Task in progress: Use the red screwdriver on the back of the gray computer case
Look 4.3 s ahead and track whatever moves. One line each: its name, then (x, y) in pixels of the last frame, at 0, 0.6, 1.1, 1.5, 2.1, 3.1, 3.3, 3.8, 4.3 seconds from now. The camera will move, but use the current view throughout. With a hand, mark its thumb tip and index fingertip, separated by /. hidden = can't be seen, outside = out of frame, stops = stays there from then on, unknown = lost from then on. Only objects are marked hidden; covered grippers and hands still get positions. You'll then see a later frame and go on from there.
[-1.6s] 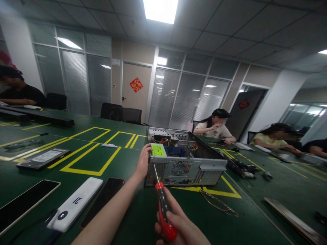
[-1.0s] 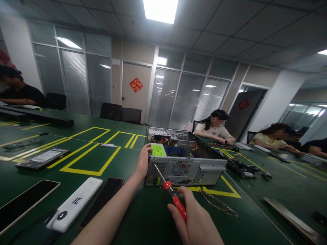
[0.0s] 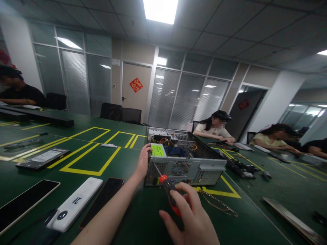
red and black screwdriver: (169, 189) (169, 188) (167, 192) (173, 190) (171, 194) (169, 193) (169, 196) (173, 189) (172, 190)
right hand: (170, 205)/(167, 194) (177, 202)/(168, 185) (175, 211)/(160, 195) (177, 199)/(179, 194) (173, 208)/(178, 211) (172, 209)/(171, 192) (175, 217)/(170, 207) (172, 198)/(172, 190) (174, 197)/(171, 187)

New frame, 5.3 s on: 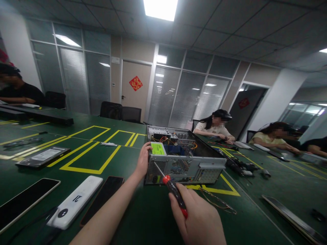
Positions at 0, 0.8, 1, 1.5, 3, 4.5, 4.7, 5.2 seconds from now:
red and black screwdriver: (172, 187) (167, 191) (174, 186) (173, 191) (183, 214) (176, 215) (175, 217) (172, 217)
right hand: (175, 197)/(172, 187) (176, 209)/(165, 194) (178, 193)/(172, 185) (174, 200)/(174, 189) (184, 211)/(182, 215) (179, 226)/(176, 228) (176, 230)/(170, 225) (180, 236)/(170, 225)

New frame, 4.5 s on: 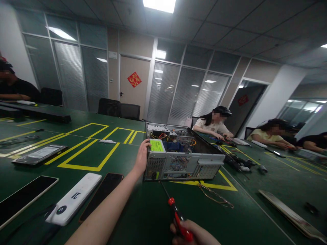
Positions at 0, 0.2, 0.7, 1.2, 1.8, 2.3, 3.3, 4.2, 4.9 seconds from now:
red and black screwdriver: (175, 210) (173, 211) (170, 212) (170, 212) (174, 210) (167, 212) (178, 209) stops
right hand: (178, 220)/(175, 222) (175, 224)/(168, 219) (178, 229)/(168, 218) (179, 220)/(168, 217) (177, 215)/(173, 224) (180, 233)/(164, 214) (177, 213)/(176, 203) (176, 207)/(175, 217) (176, 208)/(173, 217)

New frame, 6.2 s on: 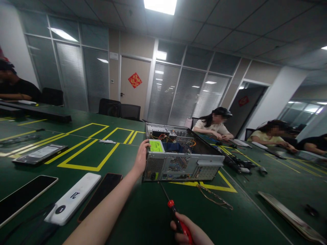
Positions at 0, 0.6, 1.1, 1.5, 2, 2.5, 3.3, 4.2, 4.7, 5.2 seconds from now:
red and black screwdriver: (174, 212) (174, 212) (170, 213) (174, 211) (173, 212) (172, 213) (175, 212) (184, 197) (178, 195) (181, 194)
right hand: (173, 210)/(170, 222) (174, 208)/(171, 218) (172, 211)/(164, 216) (171, 215)/(174, 219) (173, 211)/(174, 225) (176, 213)/(165, 218) (178, 210)/(172, 216) (189, 197)/(180, 202) (186, 210)/(173, 195) (189, 205)/(178, 205)

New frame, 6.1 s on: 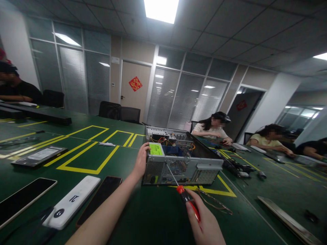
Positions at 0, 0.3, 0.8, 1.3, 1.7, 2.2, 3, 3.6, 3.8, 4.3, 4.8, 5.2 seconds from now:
red and black screwdriver: (185, 195) (188, 194) (188, 194) (187, 195) (186, 195) (185, 196) (185, 196) (184, 198) (180, 202) stops
right hand: (186, 200)/(185, 190) (192, 202)/(193, 189) (199, 206)/(199, 188) (193, 207)/(202, 189) (191, 208)/(197, 191) (189, 210)/(195, 193) (189, 209)/(188, 192) (192, 200)/(187, 213) (182, 199)/(174, 208) (186, 201)/(179, 210) (186, 199)/(180, 210) (187, 199)/(179, 207)

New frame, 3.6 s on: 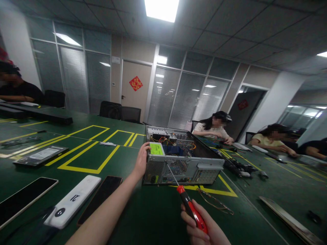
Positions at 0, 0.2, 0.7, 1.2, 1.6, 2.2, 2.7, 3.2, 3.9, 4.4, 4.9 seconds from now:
red and black screwdriver: (185, 198) (181, 202) (182, 202) (182, 202) (182, 201) (180, 202) (179, 201) (179, 200) (180, 200) (181, 200) (178, 202)
right hand: (193, 200)/(187, 213) (183, 199)/(175, 208) (187, 201)/(180, 210) (187, 199)/(180, 210) (188, 199)/(180, 207) (185, 200)/(172, 206) (183, 200)/(172, 204) (181, 200)/(172, 206) (181, 198)/(175, 207) (183, 204)/(181, 218) (181, 200)/(171, 205)

